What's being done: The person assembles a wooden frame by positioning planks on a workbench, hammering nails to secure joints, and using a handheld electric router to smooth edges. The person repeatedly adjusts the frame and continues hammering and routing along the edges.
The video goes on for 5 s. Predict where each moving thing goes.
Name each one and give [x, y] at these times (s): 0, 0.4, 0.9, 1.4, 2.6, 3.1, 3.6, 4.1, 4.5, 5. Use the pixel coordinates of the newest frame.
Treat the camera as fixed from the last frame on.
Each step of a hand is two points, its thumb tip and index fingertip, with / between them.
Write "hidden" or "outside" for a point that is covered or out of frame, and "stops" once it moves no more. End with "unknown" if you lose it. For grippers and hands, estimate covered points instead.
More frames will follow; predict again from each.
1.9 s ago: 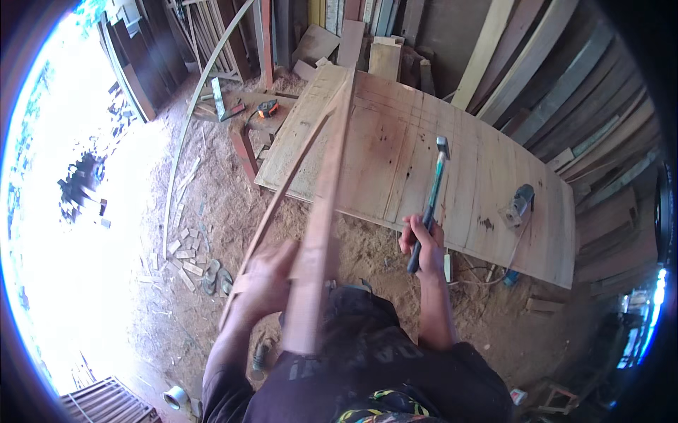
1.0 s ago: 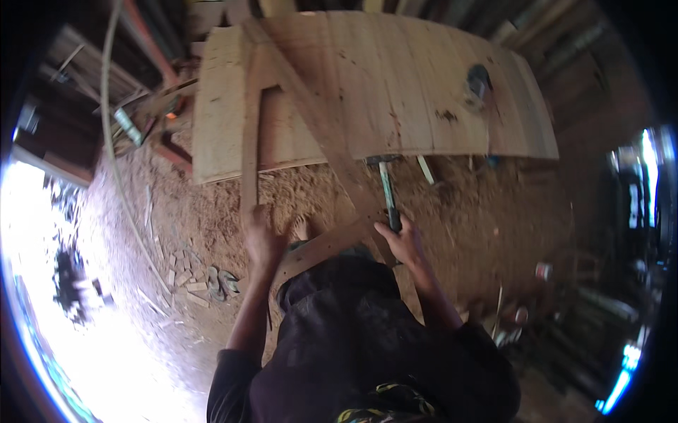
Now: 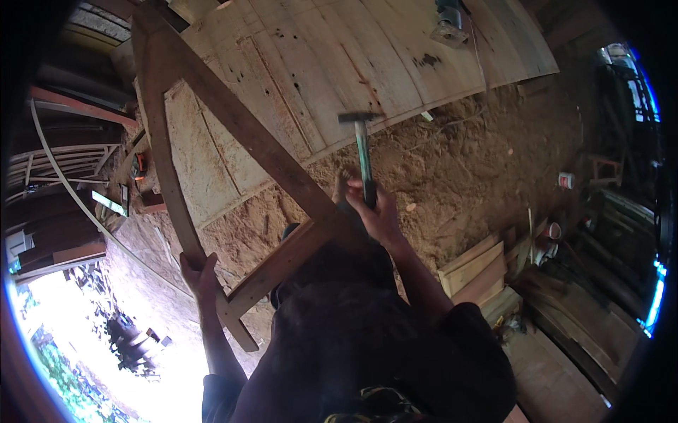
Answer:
triangular wooden frame: [251, 135] [240, 150] [249, 127] [326, 84] [314, 86] [317, 68] [330, 91] [317, 73] [308, 78] [312, 77]
hammer with green and black handle: [363, 157] [375, 90] [400, 120] [399, 137] [394, 136] [401, 140] [403, 131] [398, 133] stops
left hand: [214, 254]/[185, 249] [207, 261]/[179, 261] [206, 237]/[186, 232] [242, 165]/[219, 159] [233, 175]/[213, 159] [242, 170]/[223, 156] [243, 138]/[221, 125] [238, 131]/[218, 120] [231, 131]/[211, 121] [233, 132]/[213, 121]
right hand: [346, 195]/[351, 183] [360, 124]/[369, 111] [384, 156]/[387, 150] [376, 165]/[385, 160] [374, 163]/[383, 162] [378, 162]/[386, 161] [380, 156]/[388, 157] [376, 156]/[384, 157] stops

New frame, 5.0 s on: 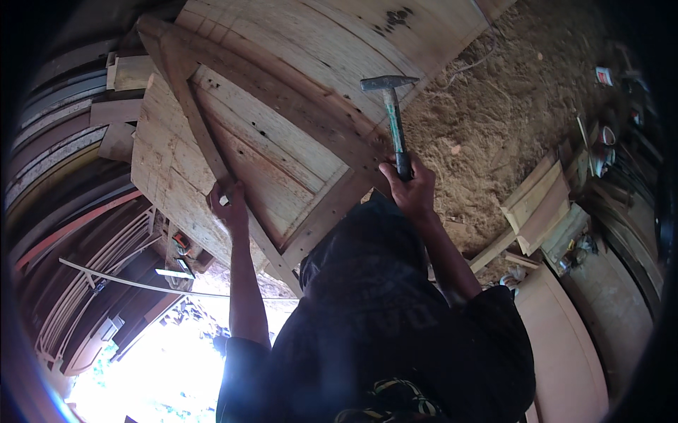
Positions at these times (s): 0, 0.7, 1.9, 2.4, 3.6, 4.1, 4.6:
triangular wooden frame: [278, 97] [280, 99] [262, 82] [265, 84] [267, 79] [271, 74] [274, 73]
hammer with green and black handle: [395, 124] [392, 125] [405, 130] [404, 132] [242, 33] [202, 31] [226, 35]
left hand: [239, 183]/[217, 181] [240, 183]/[217, 178] [221, 120]/[198, 124] [218, 124]/[196, 125] [222, 121]/[196, 115] [224, 117]/[198, 111] [225, 116]/[200, 109]
right hand: [384, 163]/[392, 158] [380, 164]/[391, 159] [389, 167]/[397, 163] [388, 169]/[397, 168] [255, 54]/[252, 28] [237, 44]/[208, 23] [258, 46]/[235, 29]

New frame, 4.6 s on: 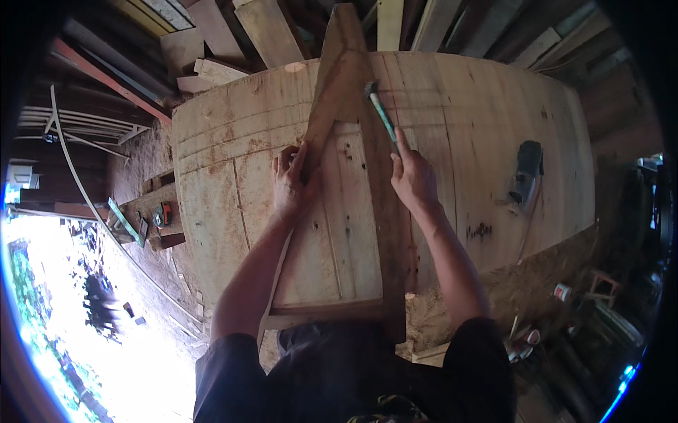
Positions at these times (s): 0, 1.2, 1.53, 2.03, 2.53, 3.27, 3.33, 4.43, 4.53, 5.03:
triangular wooden frame: [382, 185] [359, 202] [375, 206] [385, 206] [388, 206] [384, 207] [383, 207] [383, 198] [389, 197] [363, 193]
hammer with green and black handle: [387, 122] [402, 306] [413, 302] [422, 296] [409, 290] [405, 249] [405, 249] [454, 211] [472, 197] [469, 196]
blue handheld electric router: [525, 176] [525, 176] [525, 176] [525, 176] [525, 176] [525, 176] [525, 176] [525, 176] [525, 176] [518, 162]
left hand: [315, 171]/[304, 143] [328, 306]/[340, 273] [334, 302]/[349, 272] [338, 305]/[355, 272] [338, 303]/[356, 272] [346, 311]/[360, 279] [347, 312]/[359, 280] [337, 298]/[357, 272] [336, 300]/[357, 272] [326, 307]/[346, 272]
right hand: [395, 157]/[398, 128] [404, 330]/[402, 326] [409, 327]/[421, 310] [411, 318]/[426, 302] [407, 309]/[418, 292] [404, 269]/[414, 250] [405, 270]/[415, 251] [449, 218]/[456, 200] [462, 202]/[468, 187] [502, 166]/[503, 159]

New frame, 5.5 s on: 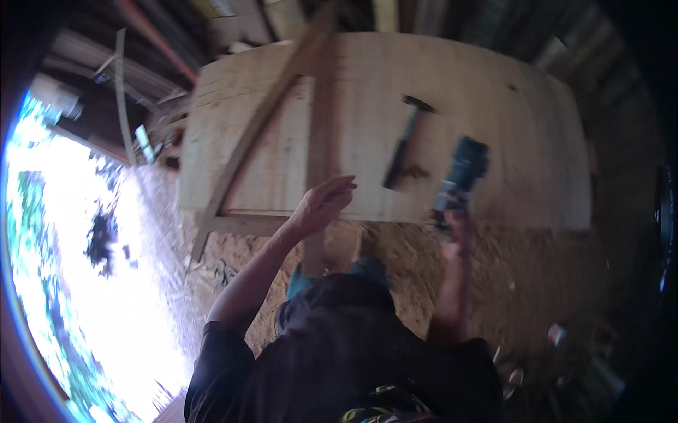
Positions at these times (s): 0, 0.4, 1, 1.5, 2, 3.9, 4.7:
blue handheld electric router: [461, 180] [414, 231] [357, 279] [343, 283] [373, 227] [364, 223] [363, 184]
left hand: [350, 200]/[350, 178] [411, 184]/[422, 192] [369, 246]/[377, 237] [353, 242]/[358, 232] [314, 146]/[303, 129] unknown
right hand: [449, 214]/[446, 196] [377, 269]/[390, 242] [336, 294]/[351, 272] [328, 295]/[343, 279] [383, 232]/[367, 212] [329, 216]/[359, 196] [334, 188]/[359, 168]

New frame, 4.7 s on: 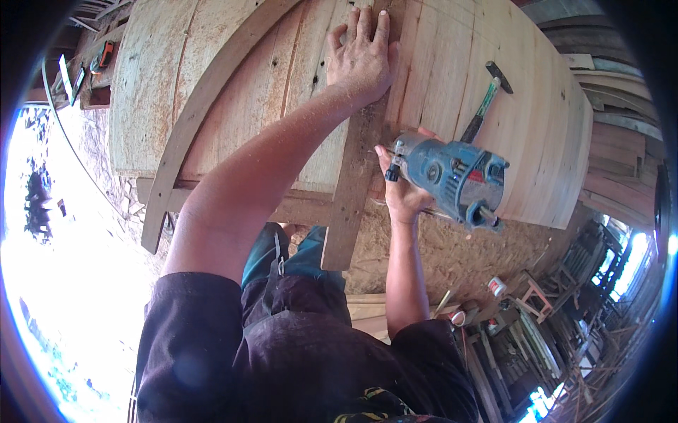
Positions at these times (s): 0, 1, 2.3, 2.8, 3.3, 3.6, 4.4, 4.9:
triangular wooden frame: [376, 79] [375, 73] [379, 49] stops
blue handheld electric router: [445, 174] [466, 132] [483, 66] [493, 42] [492, 19] [496, 14] outside [500, 16]
right hand: [375, 151]/[423, 135] [385, 115]/[439, 96] [407, 56]/[449, 44] [417, 35]/[457, 25] [427, 15]/[452, 8] [430, 9]/[451, 2] outside outside

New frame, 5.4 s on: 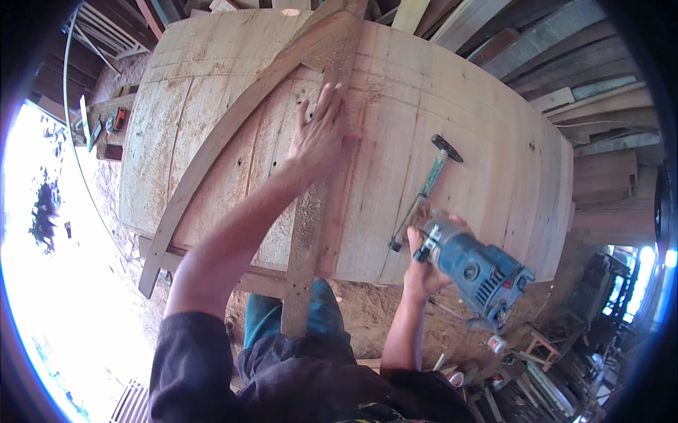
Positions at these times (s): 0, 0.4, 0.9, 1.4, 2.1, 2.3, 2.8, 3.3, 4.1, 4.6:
triangular wooden frame: [323, 153] [321, 157] [317, 196] [320, 192] [326, 176] [327, 177] [331, 161] [338, 157] [337, 149] [335, 155]
blue handheld electric router: [471, 266] [470, 322] [377, 303] [371, 304] [389, 240] [398, 216] [417, 130] [428, 79] [425, 62] [420, 75]
left hand: [352, 130]/[347, 95] [399, 173]/[402, 142] [327, 163]/[320, 130] [330, 165]/[324, 133] [332, 171]/[325, 139] [332, 172]/[326, 140] [334, 177]/[329, 143] [335, 182]/[330, 143] [334, 187]/[331, 144] [333, 182]/[328, 146]
right hand: [407, 227]/[462, 223] [420, 291]/[459, 282] [320, 291]/[356, 266] [318, 274]/[354, 260] [328, 226]/[368, 209] [333, 206]/[374, 187] [356, 135]/[382, 120] [367, 92]/[395, 76] [373, 75]/[395, 63] [362, 76]/[397, 62]

